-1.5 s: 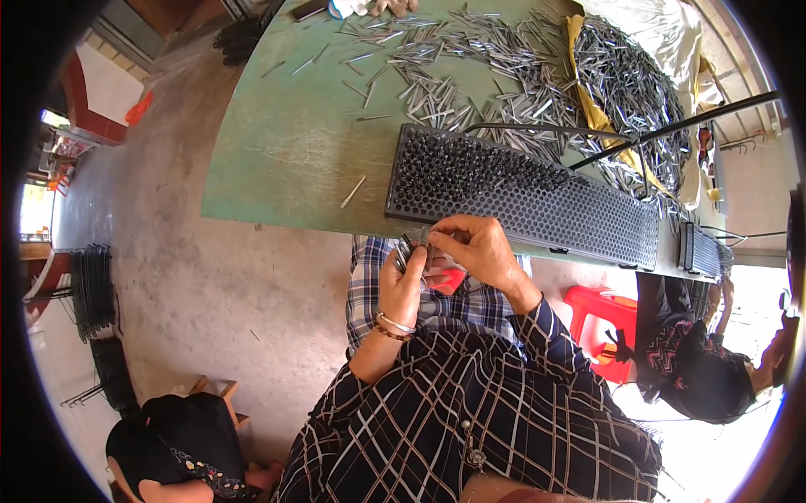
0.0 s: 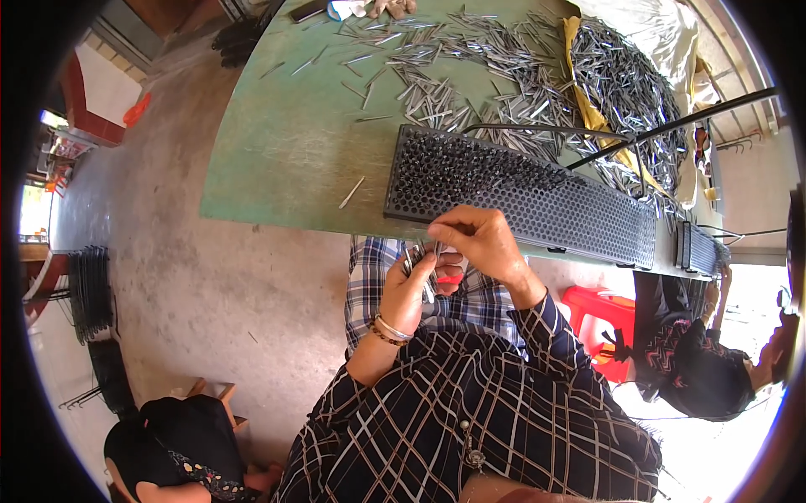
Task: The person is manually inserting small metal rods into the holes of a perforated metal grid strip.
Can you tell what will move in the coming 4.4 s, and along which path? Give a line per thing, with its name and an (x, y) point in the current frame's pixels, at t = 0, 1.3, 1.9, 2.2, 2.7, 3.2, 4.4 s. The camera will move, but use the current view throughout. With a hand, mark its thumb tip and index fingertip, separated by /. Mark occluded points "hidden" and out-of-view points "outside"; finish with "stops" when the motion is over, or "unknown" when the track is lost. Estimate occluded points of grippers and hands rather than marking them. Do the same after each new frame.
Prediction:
bunch of small metal rods: (418, 267) (425, 275) (434, 273) (432, 268) (435, 275) (435, 275) (455, 255)
small metal rod: hidden hidden (450, 257) (470, 210) hidden hidden hidden
left hand: (427, 253)/(443, 249) (433, 264)/(447, 260) (451, 263)/(466, 263) (449, 255)/(462, 255) (450, 262)/(465, 263) (452, 265)/(465, 264) (474, 246)/(484, 246)
right hand: (437, 231)/(436, 226) (442, 213)/(442, 200) (451, 247)/(450, 246) (483, 194)/(480, 191) (461, 201)/(462, 190) (456, 209)/(455, 195) (496, 224)/(491, 218)

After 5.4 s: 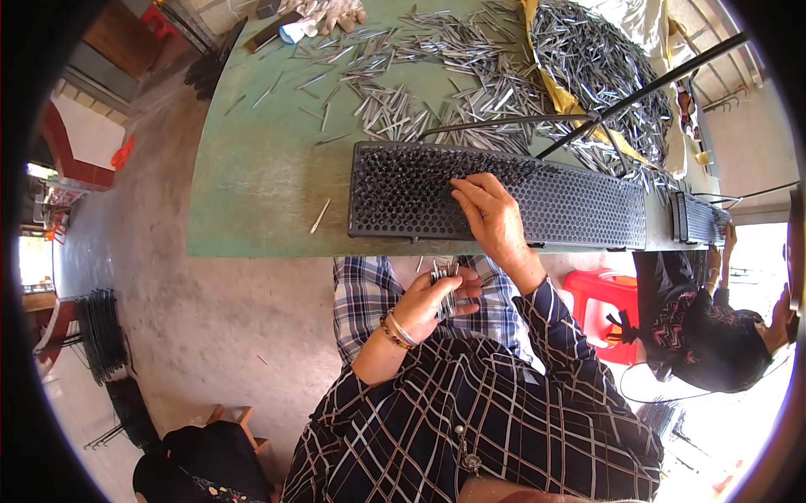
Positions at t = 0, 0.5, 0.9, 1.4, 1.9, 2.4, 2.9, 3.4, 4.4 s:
bunch of small metal rods: (445, 284) (437, 279) (437, 280) (440, 285) (436, 278) (436, 276) (454, 257) (444, 266) (456, 255)
small metal rod: hidden hidden hidden hidden hidden (444, 267) (476, 187) hidden hidden
left hand: (456, 277)/(473, 274) (454, 275)/(468, 266) (454, 271)/(469, 264) (455, 282)/(471, 275) (451, 278)/(465, 272) (454, 275)/(471, 271) (469, 251)/(484, 249) (459, 260)/(469, 260) (474, 253)/(487, 249)
right hand: (458, 200)/(455, 183) (459, 201)/(457, 181) (456, 237)/(450, 235) (455, 191)/(454, 181) (445, 202)/(447, 188) (444, 258)/(444, 252) (486, 178)/(485, 172) (464, 192)/(467, 180) (480, 209)/(476, 205)

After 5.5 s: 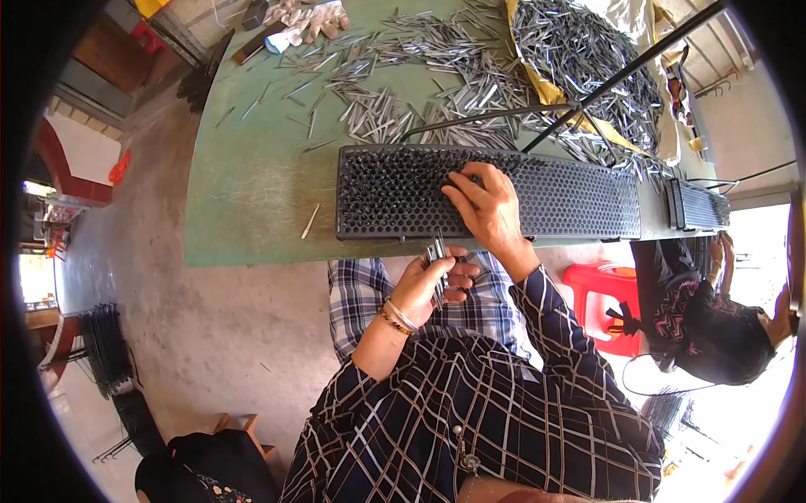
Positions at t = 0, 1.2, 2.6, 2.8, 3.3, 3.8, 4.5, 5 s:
left hand: (449, 256)/(462, 252) (449, 257)/(465, 250) (447, 259)/(460, 252) (446, 262)/(460, 252) (445, 264)/(464, 254) (443, 261)/(462, 257) (441, 275)/(455, 266) (442, 273)/(457, 271)
right hand: (454, 190)/(458, 176) (456, 197)/(457, 181) (448, 193)/(448, 183) (445, 207)/(444, 195) (445, 205)/(446, 191) (434, 243)/(433, 239) (419, 198)/(422, 184) (413, 213)/(413, 202)

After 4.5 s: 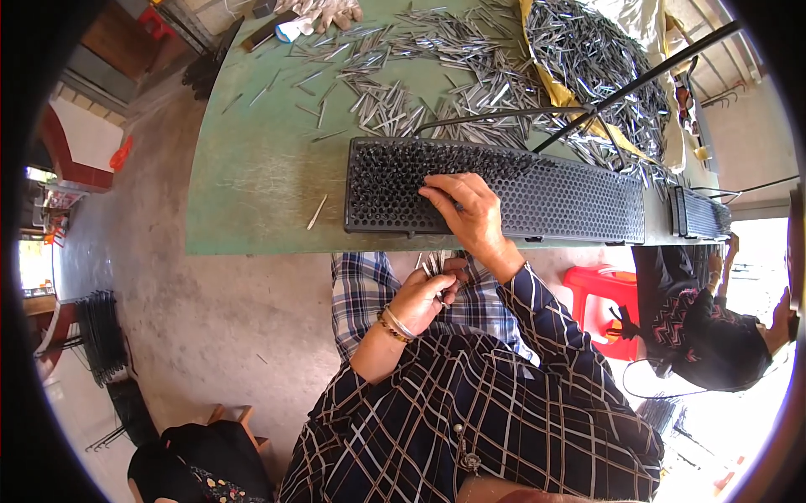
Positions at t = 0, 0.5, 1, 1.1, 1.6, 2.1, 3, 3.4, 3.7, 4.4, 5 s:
bunch of small metal rods: (433, 273) (436, 276) (435, 270) (434, 269) (432, 270) (429, 266) (435, 278) (423, 275) (420, 271) (419, 262) (414, 259)
left hand: (448, 272)/(462, 263) (449, 270)/(464, 269) (450, 261)/(466, 258) (449, 258)/(466, 253) (446, 259)/(463, 254) (444, 262)/(457, 253) (448, 273)/(468, 264) (437, 256)/(457, 253) (431, 252)/(453, 251) (426, 253)/(445, 250) (420, 255)/(436, 252)
right hand: (431, 193)/(434, 179) (424, 208)/(424, 197) (440, 244)/(441, 241) (444, 234)/(442, 233) (445, 190)/(448, 179) (439, 200)/(443, 189) (437, 250)/(438, 240) (443, 231)/(441, 230) (442, 229)/(441, 227) (438, 196)/(440, 189) (436, 225)/(438, 221)

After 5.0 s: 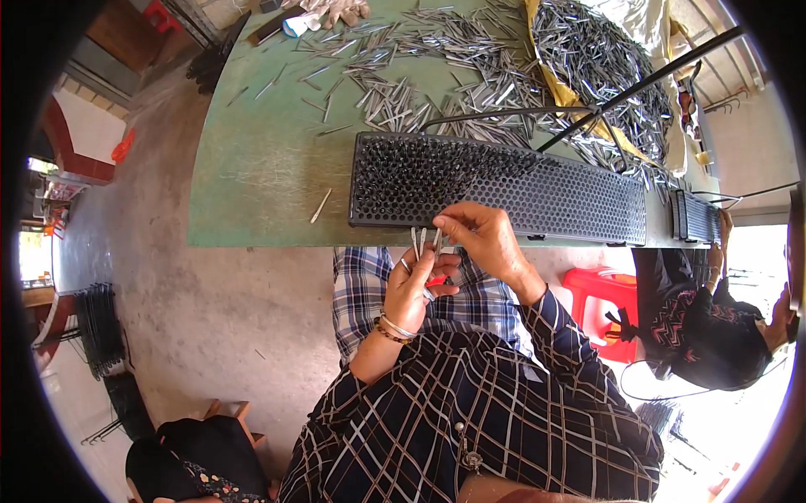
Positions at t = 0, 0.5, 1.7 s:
small metal rod: (437, 239) (441, 212) hidden
right hand: (441, 221)/(442, 217) (446, 202)/(446, 195) (435, 208)/(438, 196)

